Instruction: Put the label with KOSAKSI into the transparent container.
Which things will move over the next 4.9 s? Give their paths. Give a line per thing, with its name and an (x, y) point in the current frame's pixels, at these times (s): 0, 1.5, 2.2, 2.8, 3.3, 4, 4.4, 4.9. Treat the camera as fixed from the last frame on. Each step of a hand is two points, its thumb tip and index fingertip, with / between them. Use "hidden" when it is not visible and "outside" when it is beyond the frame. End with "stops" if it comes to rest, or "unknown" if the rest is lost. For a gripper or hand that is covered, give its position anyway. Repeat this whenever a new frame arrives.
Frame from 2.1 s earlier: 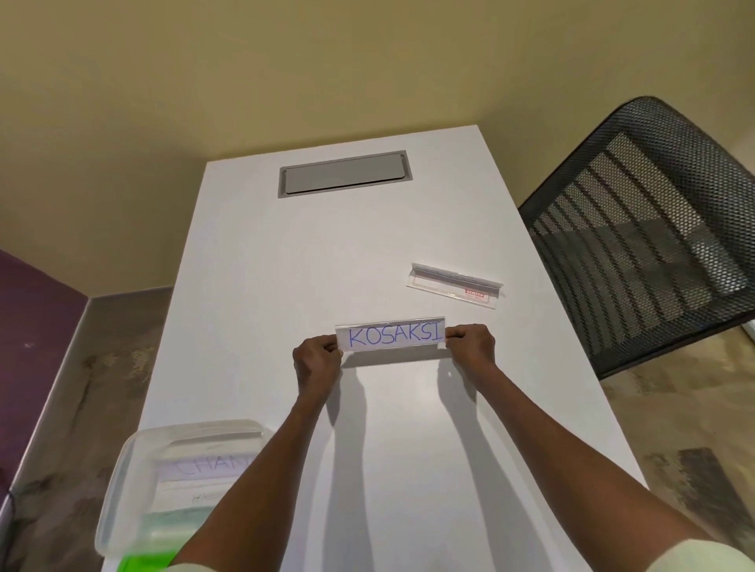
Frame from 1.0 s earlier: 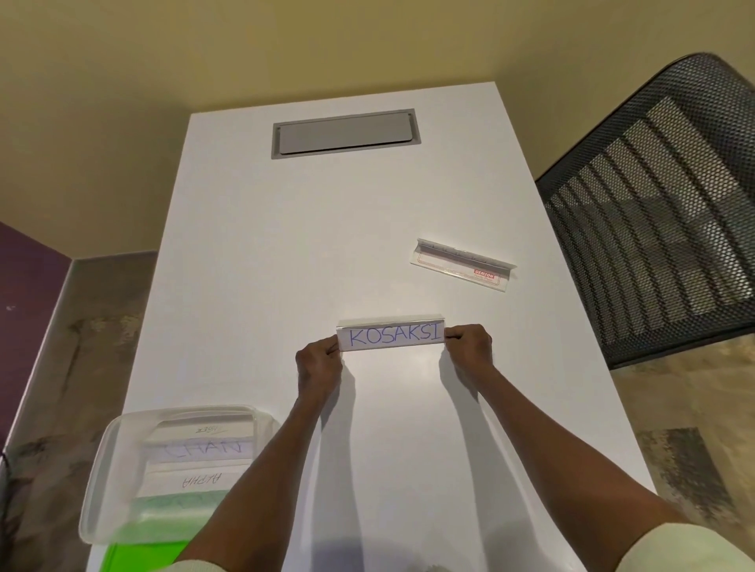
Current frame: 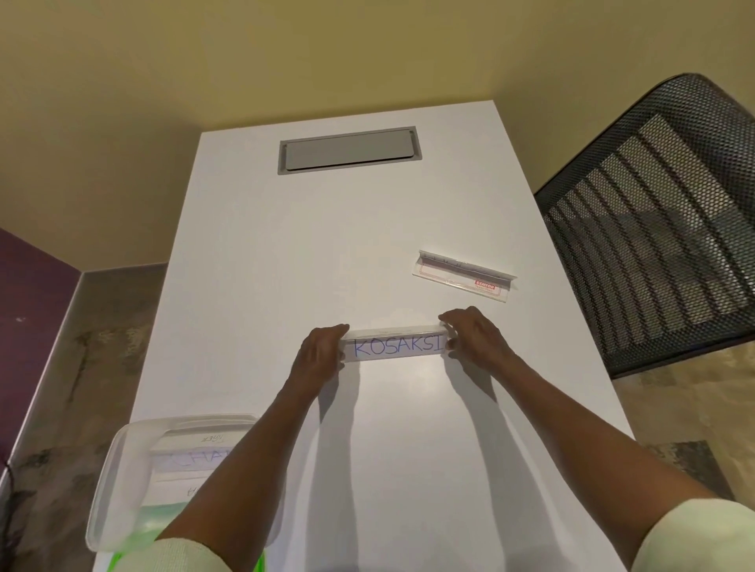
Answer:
KOSAKSI name label: (395, 344) (384, 345) (320, 381) (226, 440) (159, 486) (167, 513) (164, 520) (168, 524)
left hand: (335, 353)/(342, 324) (315, 343)/(330, 333) (224, 374)/(253, 350) (129, 435)/(160, 405) (80, 484)/(106, 449) (102, 518)/(122, 480) (105, 502)/(130, 474) (112, 494)/(137, 477)
right hand: (453, 345)/(444, 320) (445, 338)/(436, 331) (397, 377)/(394, 363) (315, 421)/(316, 416) (243, 464)/(248, 462) (237, 484)/(232, 463) (228, 497)/(225, 478) (233, 492)/(229, 486)

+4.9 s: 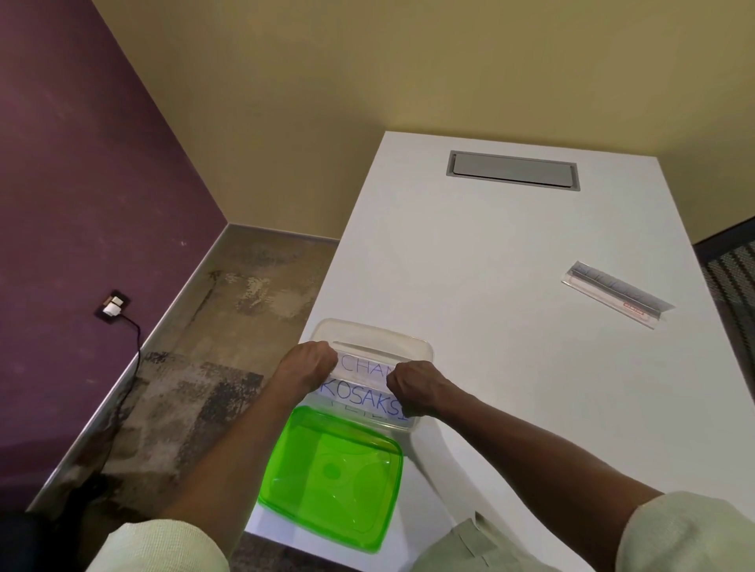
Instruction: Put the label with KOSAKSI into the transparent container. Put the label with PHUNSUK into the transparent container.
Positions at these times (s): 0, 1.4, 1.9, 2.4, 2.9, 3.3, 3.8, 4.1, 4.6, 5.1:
left hand: (315, 362)/(327, 359) (323, 382)/(328, 365) (369, 351)/(359, 332) (453, 323)/(438, 304) (533, 314)/(518, 293) (579, 308)/(563, 290) (575, 274)/(588, 274) (583, 258)/(590, 255) (596, 255)/(602, 255) (588, 249)/(598, 255)
right hand: (410, 391)/(405, 387) (394, 395)/(396, 387) (422, 364)/(440, 371) (529, 352)/(550, 365) (633, 351)/(648, 369) (705, 354)/(727, 377) (722, 337)/(737, 348) (712, 317)/(719, 324) (679, 309)/(670, 321) (683, 302)/(672, 312)

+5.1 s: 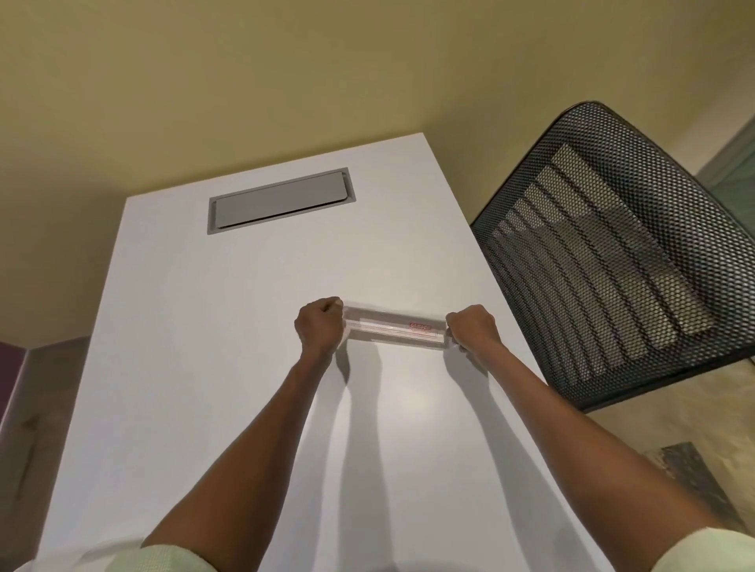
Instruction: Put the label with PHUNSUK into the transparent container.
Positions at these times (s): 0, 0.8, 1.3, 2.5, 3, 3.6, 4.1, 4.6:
PHUNSUK name label: (395, 327) (373, 351) (374, 402) (378, 424) stops
left hand: (337, 307)/(347, 313) (307, 381)/(302, 367) (314, 435)/(317, 423) (309, 471)/(310, 467) (312, 471)/(317, 430) (317, 438)/(329, 429) (331, 415)/(335, 428) (310, 433)/(327, 438)
right hand: (453, 322)/(451, 333) (442, 368)/(442, 362) (448, 423)/(456, 428) (456, 444)/(451, 450) (447, 431)/(440, 412) (437, 429)/(434, 410) (442, 430)/(431, 408) (448, 441)/(430, 412)

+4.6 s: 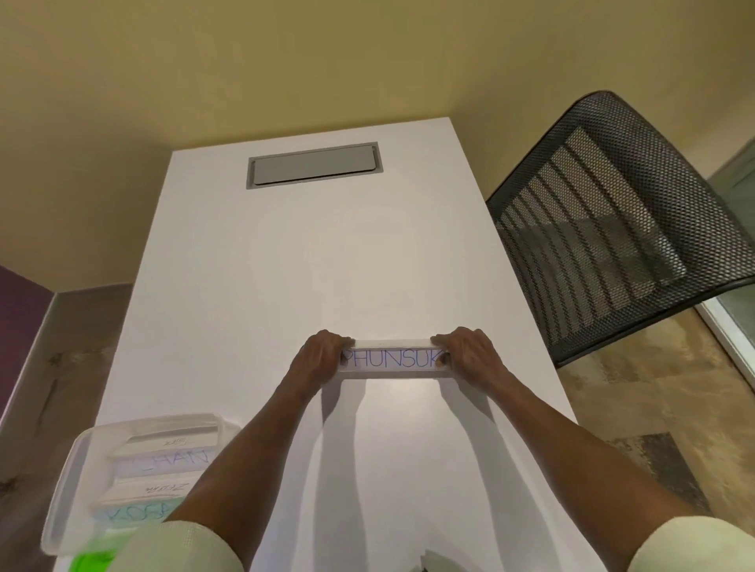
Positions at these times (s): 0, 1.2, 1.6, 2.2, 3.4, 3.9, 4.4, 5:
PHUNSUK name label: (394, 356) (264, 388) (178, 426) (114, 458) (153, 460) (157, 461) (160, 461) (147, 470)
left hand: (338, 344)/(350, 355) (168, 396)/(194, 391) (79, 440)/(102, 440) (6, 472)/(50, 457) (88, 449)/(110, 433) (100, 452)/(118, 444) (108, 454)/(122, 448) (90, 461)/(101, 442)
right hand: (452, 372)/(439, 344) (335, 384)/(344, 380) (253, 413)/(263, 403) (184, 448)/(192, 436) (223, 460)/(200, 466) (218, 449)/(189, 465) (214, 443)/(203, 463) (209, 458)/(193, 465)

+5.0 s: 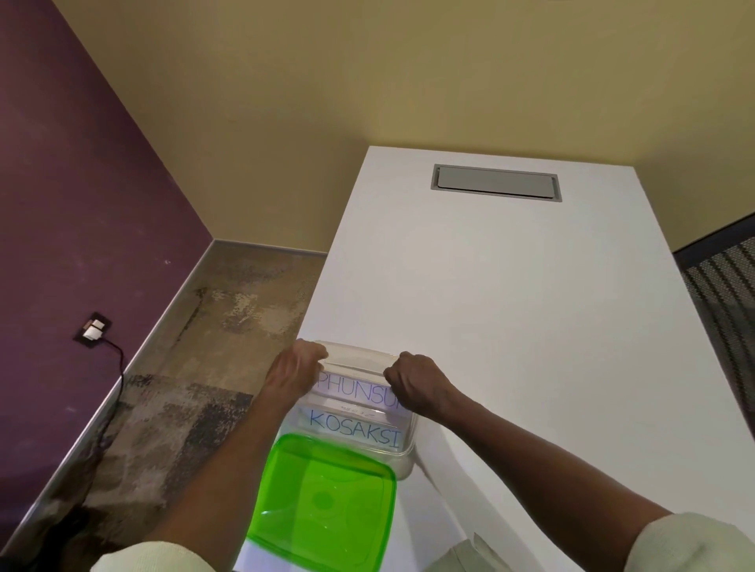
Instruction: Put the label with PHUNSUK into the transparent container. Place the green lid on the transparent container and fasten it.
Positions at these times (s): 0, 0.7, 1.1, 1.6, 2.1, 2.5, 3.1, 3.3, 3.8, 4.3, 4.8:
PHUNSUK name label: (357, 389) (533, 341) stops
left hand: (315, 366)/(322, 354) (280, 382)/(279, 394) (283, 389)/(288, 400) (287, 381)/(290, 383) (346, 353)/(350, 356) (430, 331)/(441, 345) (472, 332)/(481, 340) (470, 333)/(477, 339) (468, 336)/(476, 339) (473, 333)/(477, 348) (438, 338)/(445, 340)
right hand: (419, 396)/(413, 395) (422, 396)/(444, 406) (416, 417)/(421, 425) (419, 410)/(423, 419) (500, 375)/(502, 387) (596, 353)/(590, 358) (622, 353)/(612, 350) (615, 354)/(607, 350) (609, 357)/(600, 356) (609, 354)/(613, 367) (617, 330)/(612, 325)

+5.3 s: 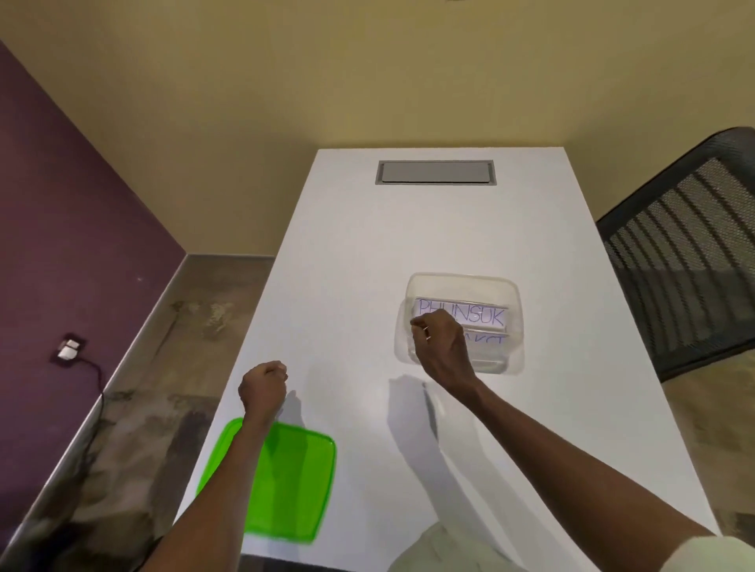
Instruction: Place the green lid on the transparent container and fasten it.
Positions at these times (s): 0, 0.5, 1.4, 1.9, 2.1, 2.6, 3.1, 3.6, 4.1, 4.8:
green plastic lid: (269, 479) (269, 479) (258, 483) (287, 449) (310, 418) (372, 354) (434, 303) (471, 264) (477, 263) (477, 268)
left hand: (282, 370)/(289, 370) (238, 434)/(214, 428) (221, 460)/(214, 462) (229, 423)/(226, 420) (252, 396)/(251, 391) (301, 342)/(300, 321) (347, 290)/(345, 269) (373, 269)/(370, 247) (376, 251)/(378, 283) (399, 282)/(409, 286)
right hand: (420, 327)/(413, 326) (359, 424)/(361, 432) (329, 486)/(329, 486) (357, 445)/(358, 428) (379, 424)/(381, 406) (447, 368)/(443, 344) (491, 310)/(498, 292) (536, 270)/(538, 261) (553, 256)/(554, 247) (568, 266)/(565, 243)

